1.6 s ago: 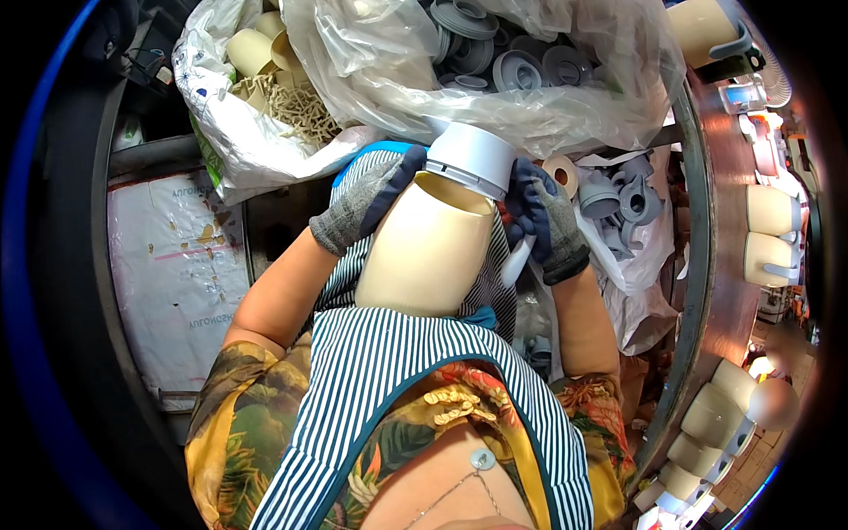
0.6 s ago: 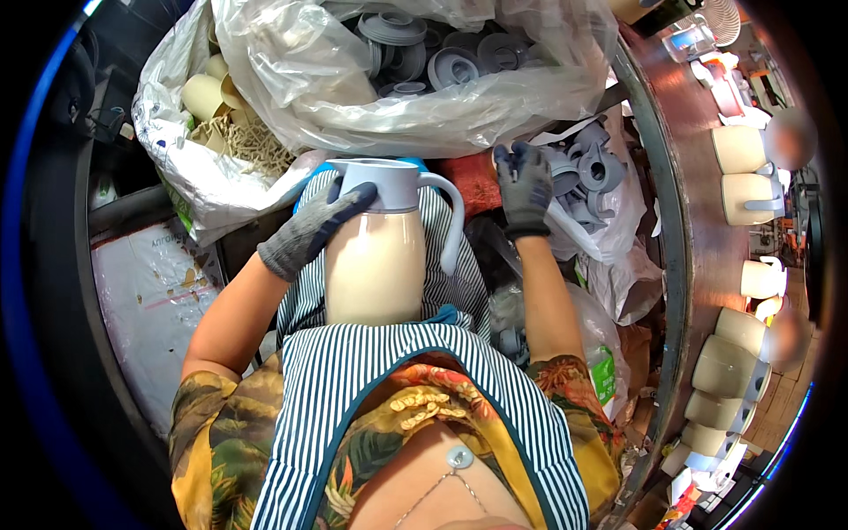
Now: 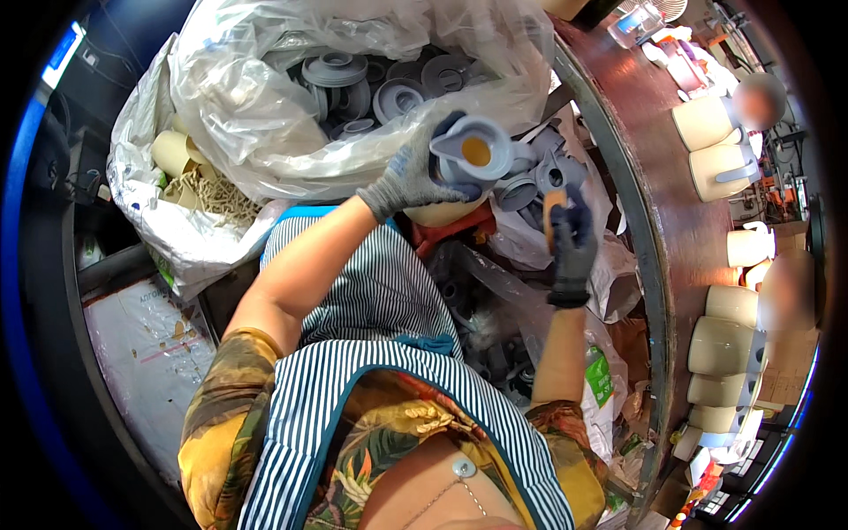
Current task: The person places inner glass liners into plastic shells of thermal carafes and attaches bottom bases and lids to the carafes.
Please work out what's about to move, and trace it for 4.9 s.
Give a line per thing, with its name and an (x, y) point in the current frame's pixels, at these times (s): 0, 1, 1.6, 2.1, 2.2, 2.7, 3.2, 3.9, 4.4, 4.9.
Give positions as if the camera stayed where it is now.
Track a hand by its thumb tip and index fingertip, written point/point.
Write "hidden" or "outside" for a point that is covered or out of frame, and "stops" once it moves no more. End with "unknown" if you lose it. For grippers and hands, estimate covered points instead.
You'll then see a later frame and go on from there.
cream carafe shell: (441, 201) (440, 202) (436, 163) (217, 223) (230, 219) (266, 214) (300, 251) (300, 270) (314, 260) (389, 295)
grey carafe top with handle: (473, 150) (475, 159) (483, 146) (154, 274) (170, 270) (204, 273) (227, 305) (220, 301) (204, 279) (421, 270)
round grey carafe base: (399, 101) (399, 101) (399, 101) (399, 101) (385, 96) (385, 227) (376, 203) (374, 245) (420, 240) hidden
tan tape-like roll: (555, 219) (565, 195) (480, 250) (459, 180) stops
left hand: (469, 197)/(459, 114) (530, 128)/(526, 113) (521, 185)/(517, 166) (130, 250)/(119, 226) (142, 248)/(133, 225) (166, 243)/(170, 225) (191, 269)/(198, 246) (186, 249)/(205, 227) (170, 248)/(172, 208) (403, 299)/(434, 207)
right hand: (555, 213)/(573, 190) (573, 212)/(600, 179) (482, 263)/(498, 232) (401, 125)/(385, 105) (386, 114)/(375, 109) (397, 272)/(396, 228) (397, 217)/(394, 190) (376, 319)/(380, 232) (472, 238)/(404, 162) (410, 278)/(431, 230)

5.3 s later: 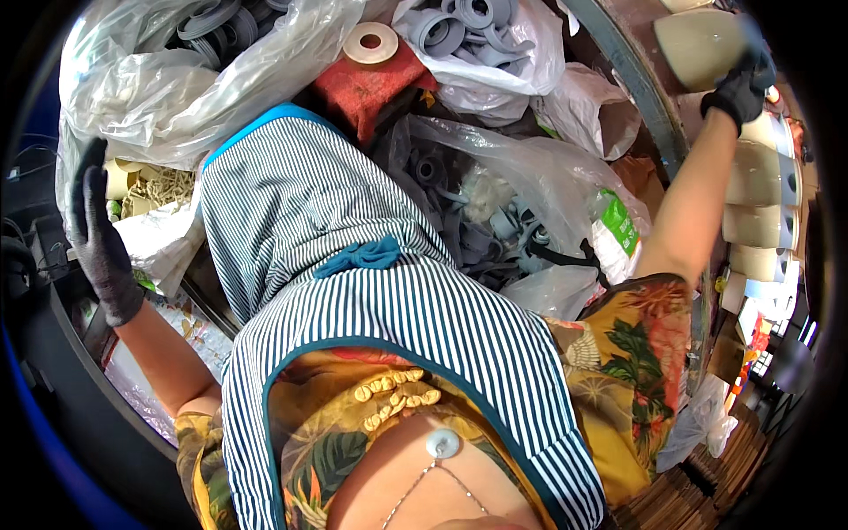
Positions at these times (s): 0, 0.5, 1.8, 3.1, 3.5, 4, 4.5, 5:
cream carafe shell: hidden hidden (155, 314) (238, 156) (222, 170) (222, 170) (220, 198) (274, 200)
grey carafe top with handle: hidden hidden (413, 36) (343, 23) (343, 23) (343, 23) (361, 25) (264, 89)
cream plastic sprue: hidden hidden hidden (241, 140) (224, 167) hidden hidden hidden
left hand: (91, 180)/(92, 149) (152, 291)/(152, 283) (154, 314)/(138, 344) (171, 209)/(158, 191) (263, 190)/(246, 164) (133, 180)/(113, 149) (143, 153)/(173, 107) (205, 128)/(260, 115)
right hand: (746, 52)/(746, 64) (474, 215)/(480, 203) (427, 59)/(417, 19) (274, 205)/(268, 89) (263, 224)/(240, 110) (251, 226)/(242, 102) (374, 43)/(416, 11) (320, 46)/(311, 60)

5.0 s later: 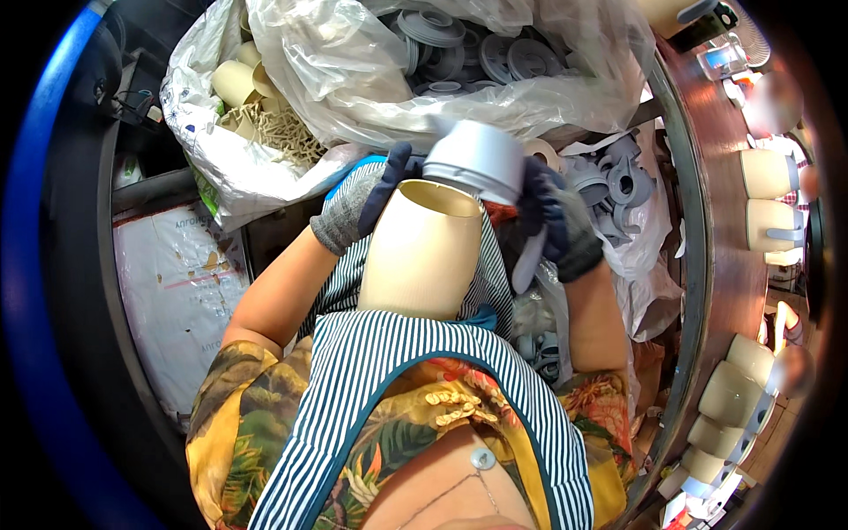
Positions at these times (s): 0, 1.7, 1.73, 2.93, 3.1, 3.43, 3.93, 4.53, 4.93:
tan tape-like roll: (541, 155) (537, 151) (536, 155) (638, 211) (569, 235) (532, 218) (539, 189) (544, 177) (547, 170)
cream carafe shell: (421, 252) (410, 261) (409, 261) (539, 171) (542, 190) (528, 193) (462, 164) (372, 202) (299, 184)
grey carafe top with handle: (474, 160) (423, 183) (422, 182) (577, 151) (589, 145) (533, 181) (386, 216) (282, 237) (230, 245)
round grey carafe base: hidden hidden hidden hidden hidden hidden hidden (425, 29) (479, 176)
left hand: (407, 148)/(447, 170) (405, 206)/(420, 175) (402, 206)/(417, 177) (603, 112)/(589, 90) (612, 165)/(594, 140) (546, 183)/(537, 154) (423, 246)/(433, 241) (274, 222)/(271, 206) (200, 222)/(218, 211)
right hand: (536, 166)/(518, 166) (510, 158)/(534, 149) (510, 161)/(535, 148) (643, 208)/(651, 196) (577, 236)/(587, 224) (523, 226)/(538, 208) (514, 209)/(530, 183) (438, 60)/(435, 22) (510, 160)/(516, 126)

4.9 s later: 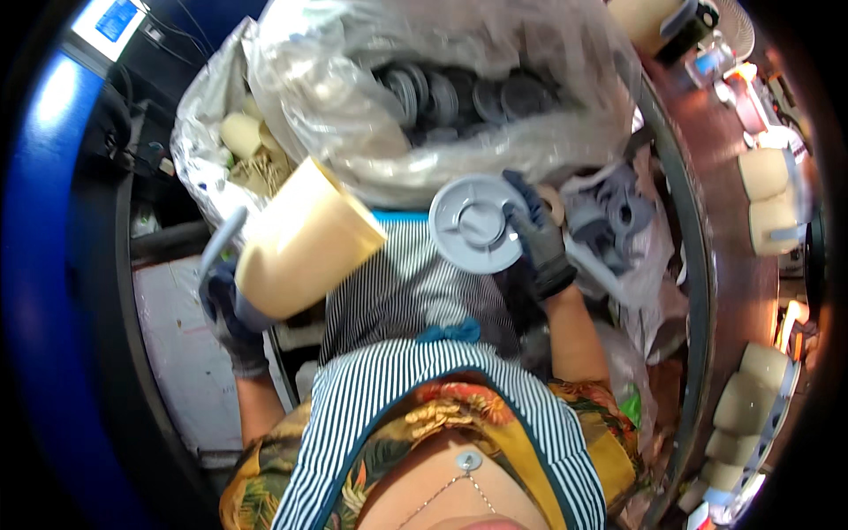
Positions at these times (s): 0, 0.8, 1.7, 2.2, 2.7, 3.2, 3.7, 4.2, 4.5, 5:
cream carafe shell: (307, 241) (364, 259) (412, 285) (444, 287) (594, 368) (769, 263) hidden hidden hidden hidden
grey carafe top with handle: (246, 302) (287, 305) (306, 276) (315, 266) (508, 280) (808, 280) hidden hidden hidden hidden
round grey carafe base: (477, 224) (481, 257) (504, 278) (530, 273) hidden hidden hidden hidden hidden hidden
left hand: (217, 284)/(233, 273) (258, 270)/(280, 263) (299, 217)/(328, 223) (320, 228)/(328, 215) (488, 339)/(519, 244) (440, 209)/(449, 193) (410, 197)/(416, 181) (405, 193)/(407, 177) (398, 197)/(400, 182) (490, 276)/(499, 246)
right hand: (506, 205)/(509, 170) (481, 265)/(493, 237) (490, 341)/(514, 276) (524, 312)/(522, 255) (537, 341)/(561, 301) (770, 250)/(768, 257) (608, 367)/(595, 352) (522, 394)/(533, 392) (472, 376)/(499, 367) (590, 345)/(567, 310)

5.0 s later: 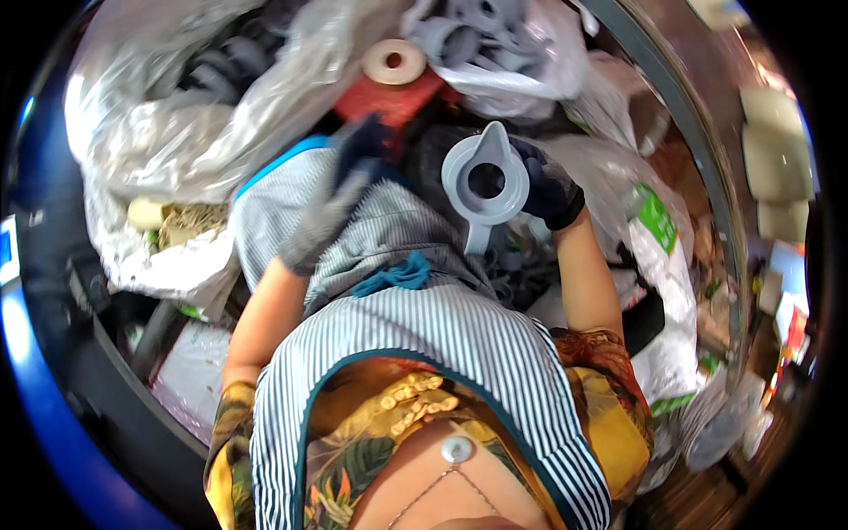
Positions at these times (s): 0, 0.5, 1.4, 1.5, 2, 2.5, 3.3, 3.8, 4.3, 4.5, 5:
cream carafe shell: hidden hidden hidden hidden (210, 369) (241, 327) (224, 250) (287, 220) (253, 252) (265, 254) (272, 260)
grey carafe top with handle: (485, 179) (292, 155) (374, 42) (368, 30) (348, 57) (348, 57) (348, 57) (348, 57) (348, 57) (348, 57) (385, 2)
left hand: (354, 165)/(353, 130) (274, 156)/(298, 138) (234, 190)/(256, 166) (207, 226)/(219, 200) (202, 368)/(213, 398) (216, 342)/(229, 369) (238, 310)/(179, 288) (268, 274)/(254, 251) (183, 212)/(175, 197) (201, 224)/(233, 180) (227, 218)/(242, 186)
right hand: (532, 167)/(486, 143) (397, 160)/(378, 151) (441, 72)/(447, 38) (433, 51)/(441, 23) (416, 48)/(439, 11) (383, 74)/(374, 44) (298, 271)/(214, 175) (343, 263)/(267, 189) (320, 258)/(247, 185) (324, 194)/(295, 149) (430, 22)/outside

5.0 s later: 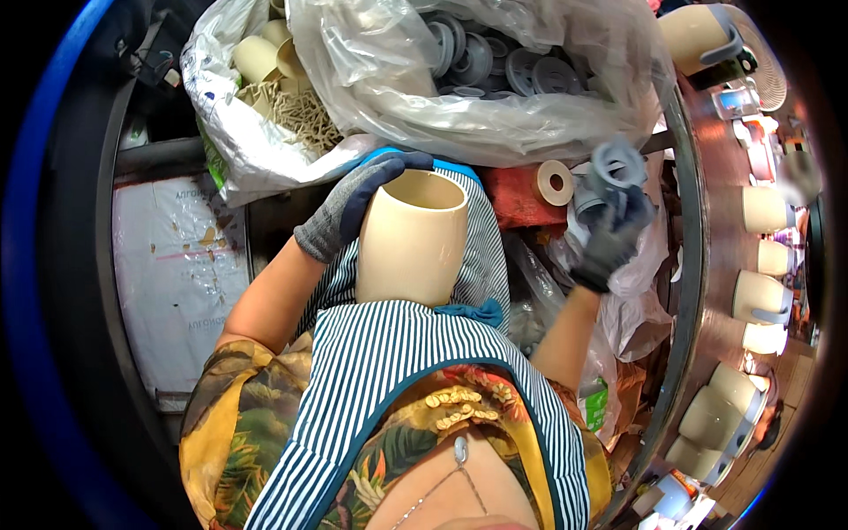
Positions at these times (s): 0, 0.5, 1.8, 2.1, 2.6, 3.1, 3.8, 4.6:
tan tape-like roll: (554, 183) (554, 183) (554, 183) (558, 175) (674, 229) (653, 227) (550, 186) (550, 186)
cream carafe shell: (412, 240) (414, 241) (418, 255) (411, 245) (544, 197) (545, 180) (308, 155) (365, 102)
grey carafe top with handle: (616, 170) (451, 156) (443, 183) (428, 164) (583, 164) (587, 170) (224, 188) (281, 169)
round grey carafe base: hidden hidden hidden hidden hidden hidden (476, 49) (491, 210)
left hand: (401, 171)/(427, 161) (415, 197)/(418, 138) (435, 198)/(435, 171) (405, 172)/(410, 145) (562, 201)/(570, 129) (604, 142)/(600, 105) (215, 157)/(208, 132) (300, 182)/(277, 145)
right hand: (612, 195)/(630, 187) (509, 156)/(497, 152) (493, 188)/(500, 170) (535, 181)/(554, 167) (662, 243)/(680, 232) (652, 235)/(663, 219) (482, 75)/(495, 61) (479, 234)/(494, 204)

